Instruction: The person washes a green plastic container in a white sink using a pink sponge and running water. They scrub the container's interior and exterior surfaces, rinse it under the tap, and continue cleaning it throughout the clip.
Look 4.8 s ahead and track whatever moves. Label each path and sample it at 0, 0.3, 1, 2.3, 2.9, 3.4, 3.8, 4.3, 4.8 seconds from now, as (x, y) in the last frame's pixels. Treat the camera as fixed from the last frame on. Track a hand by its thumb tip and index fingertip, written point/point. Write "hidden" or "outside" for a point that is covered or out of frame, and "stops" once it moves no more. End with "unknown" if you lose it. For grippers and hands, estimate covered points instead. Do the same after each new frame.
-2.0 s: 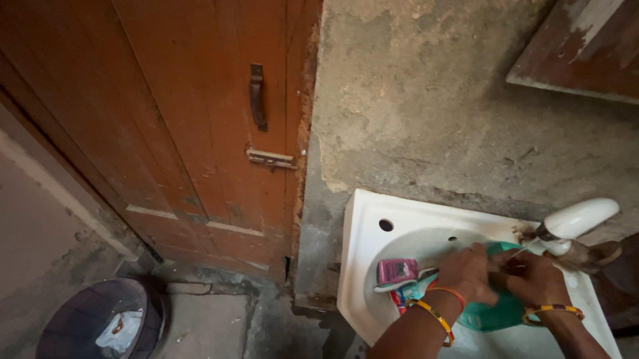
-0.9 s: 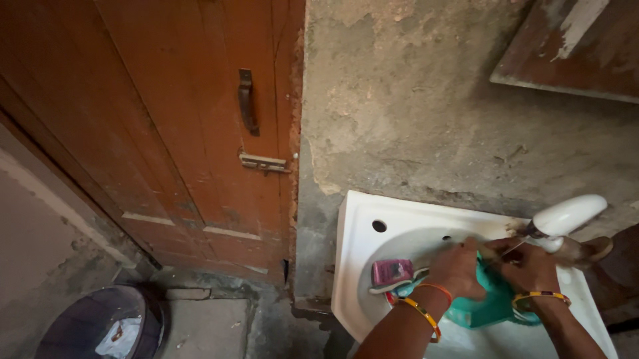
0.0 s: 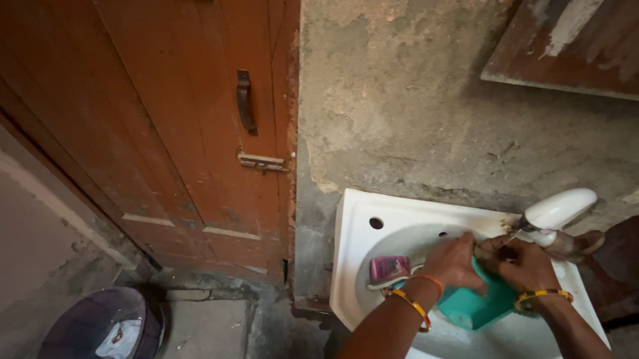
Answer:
green plastic container: (481, 299) (475, 293) (482, 307) (486, 311) (486, 313) (482, 314) (481, 307) stops
dark brown scrub pad: (486, 256) (485, 253) (484, 262) (487, 265) (488, 266) (482, 261) (481, 258) (478, 260) (473, 259)
left hand: (481, 293)/(467, 249) (486, 292)/(471, 247) (489, 297)/(474, 266) (480, 302)/(469, 278) (480, 304)/(465, 277) (483, 304)/(462, 267) (486, 298)/(465, 261) (484, 300)/(462, 263) (481, 298)/(472, 269)
right hand: (487, 259)/(488, 248) (483, 256)/(484, 245) (486, 263)/(483, 254) (488, 272)/(479, 265) (485, 268)/(481, 265) (486, 266)/(474, 261) (479, 260)/(478, 256) (485, 265)/(479, 258) (476, 258)/(468, 253)

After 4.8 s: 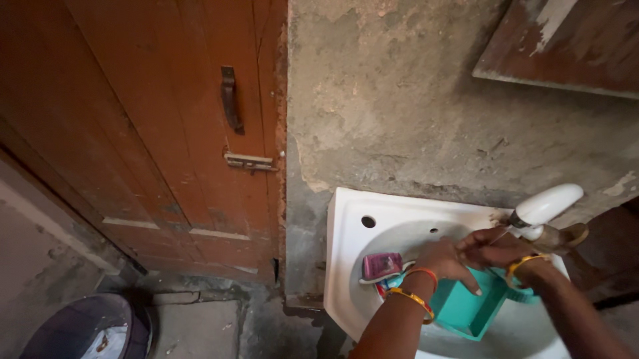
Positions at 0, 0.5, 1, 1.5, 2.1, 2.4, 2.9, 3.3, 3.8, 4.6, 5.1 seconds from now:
green plastic container: (471, 302) (471, 305) (470, 304) (467, 302) (470, 305) (474, 305) (473, 307) (487, 307) (490, 309) (480, 302) (465, 286)
dark brown scrub pad: (465, 255) (464, 256) (465, 258) (460, 257) (469, 262) (479, 264) (478, 263) (492, 267) (493, 264) (480, 254) (480, 250)
left hand: (474, 294)/(464, 266) (476, 296)/(456, 256) (475, 294)/(464, 260) (469, 294)/(454, 266) (468, 298)/(454, 268) (470, 298)/(459, 271) (469, 297)/(459, 272) (480, 299)/(471, 266) (486, 302)/(481, 258) (481, 291)/(465, 249) (462, 283)/(446, 264)
right hand: (467, 255)/(460, 250) (464, 251)/(463, 251) (461, 257)/(459, 252) (467, 261)/(458, 255) (469, 258)/(464, 255) (476, 258)/(474, 260) (476, 267)/(474, 261) (490, 263)/(486, 254) (493, 259)/(489, 257) (477, 248)/(473, 242) (478, 252)/(481, 241)

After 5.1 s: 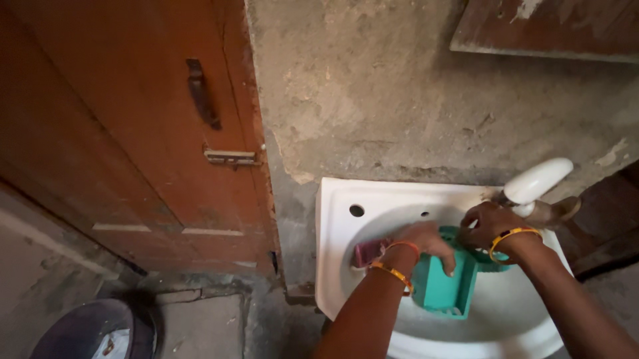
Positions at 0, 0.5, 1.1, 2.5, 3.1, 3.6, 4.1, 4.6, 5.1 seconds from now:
dark brown scrub pad: (465, 237) (460, 238) (475, 249) (462, 240) (463, 242) (462, 242) (454, 227) (467, 246) (465, 244)
left hand: (447, 272)/(433, 253) (446, 275)/(435, 252) (451, 273)/(428, 251) (454, 289)/(441, 246) (449, 286)/(438, 246) (452, 289)/(437, 245) (454, 290)/(446, 244) (452, 289)/(440, 247) (455, 291)/(440, 245)
right hand: (463, 239)/(466, 228) (454, 233)/(458, 229) (483, 250)/(475, 248) (460, 237)/(466, 230) (468, 245)/(473, 244) (459, 236)/(464, 234) (451, 230)/(451, 226) (471, 249)/(478, 250) (464, 238)/(468, 239)

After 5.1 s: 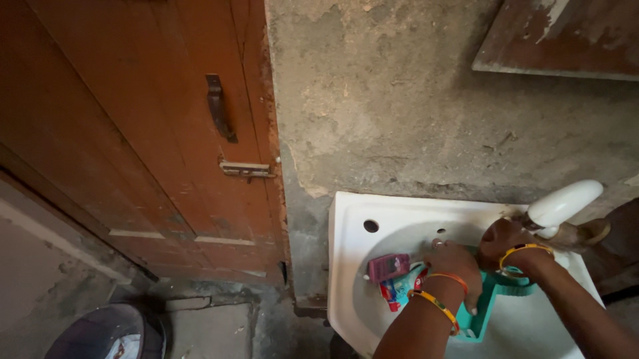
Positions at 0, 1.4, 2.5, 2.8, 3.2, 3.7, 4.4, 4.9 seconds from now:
dark brown scrub pad: (483, 260) (471, 248) (481, 259) (486, 266) (497, 273) (480, 253) (472, 243) (460, 243)
right hand: (482, 254)/(487, 255) (469, 249)/(469, 247) (484, 254)/(485, 249) (486, 267)/(492, 260) (498, 276)/(499, 270) (481, 253)/(480, 249) (476, 248)/(469, 243) (464, 245)/(465, 242)

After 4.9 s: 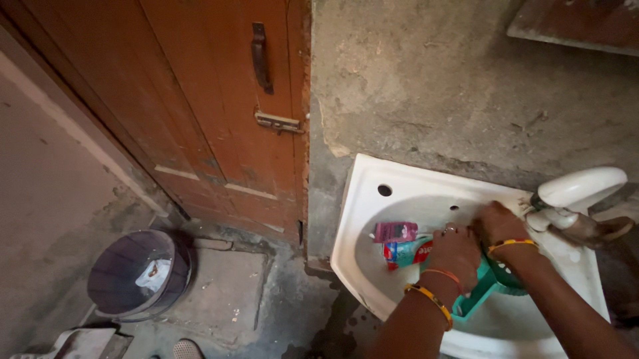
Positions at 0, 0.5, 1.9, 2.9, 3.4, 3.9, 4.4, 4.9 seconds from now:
green plastic container: (479, 279) (474, 274) (475, 270) (471, 259) stops
dark brown scrub pad: (478, 225) (487, 221) (478, 221) (500, 240) (493, 223) (499, 235) (510, 249) (493, 232)
left hand: (467, 286)/(467, 245) (463, 283)/(460, 236) (460, 285)/(459, 236) (459, 265)/(451, 229) (455, 262)/(444, 226) (461, 279)/(442, 224) (456, 273)/(446, 229) (453, 261)/(451, 229)
right hand: (483, 228)/(484, 225) (489, 224)/(489, 221) (486, 227)/(473, 224) (502, 236)/(508, 233) (493, 224)/(493, 220) (498, 233)/(508, 230) (505, 247)/(523, 247) (492, 227)/(501, 224)

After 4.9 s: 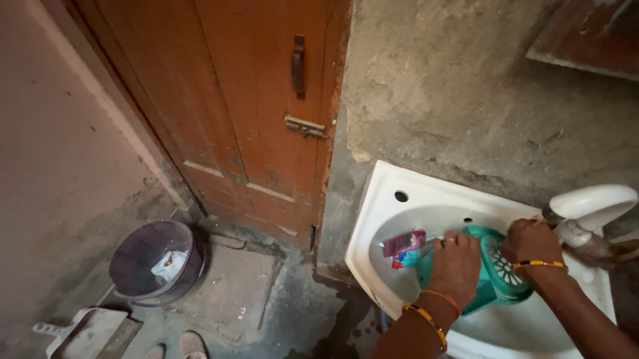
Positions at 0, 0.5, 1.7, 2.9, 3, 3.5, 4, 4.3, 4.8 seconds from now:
green plastic container: (483, 269) (483, 269) (478, 265) (458, 264) (457, 264) (456, 264) (458, 266) stops
dark brown scrub pad: (507, 247) (511, 248) (519, 270) (512, 285) (510, 283) (506, 271) (506, 261) stops
left hand: (466, 270)/(466, 239) (467, 278)/(463, 242) (475, 278)/(477, 236) (489, 281)/(497, 254) (488, 281)/(496, 254) (485, 280)/(490, 250) (485, 270)/(483, 244) stops
right hand: (507, 242)/(516, 241) (511, 245)/(510, 243) (519, 266)/(526, 268) (510, 284)/(524, 292) (507, 280)/(517, 289) (508, 262)/(509, 271) (506, 272)/(506, 255) (501, 269)/(502, 261) (498, 262)/(503, 256)

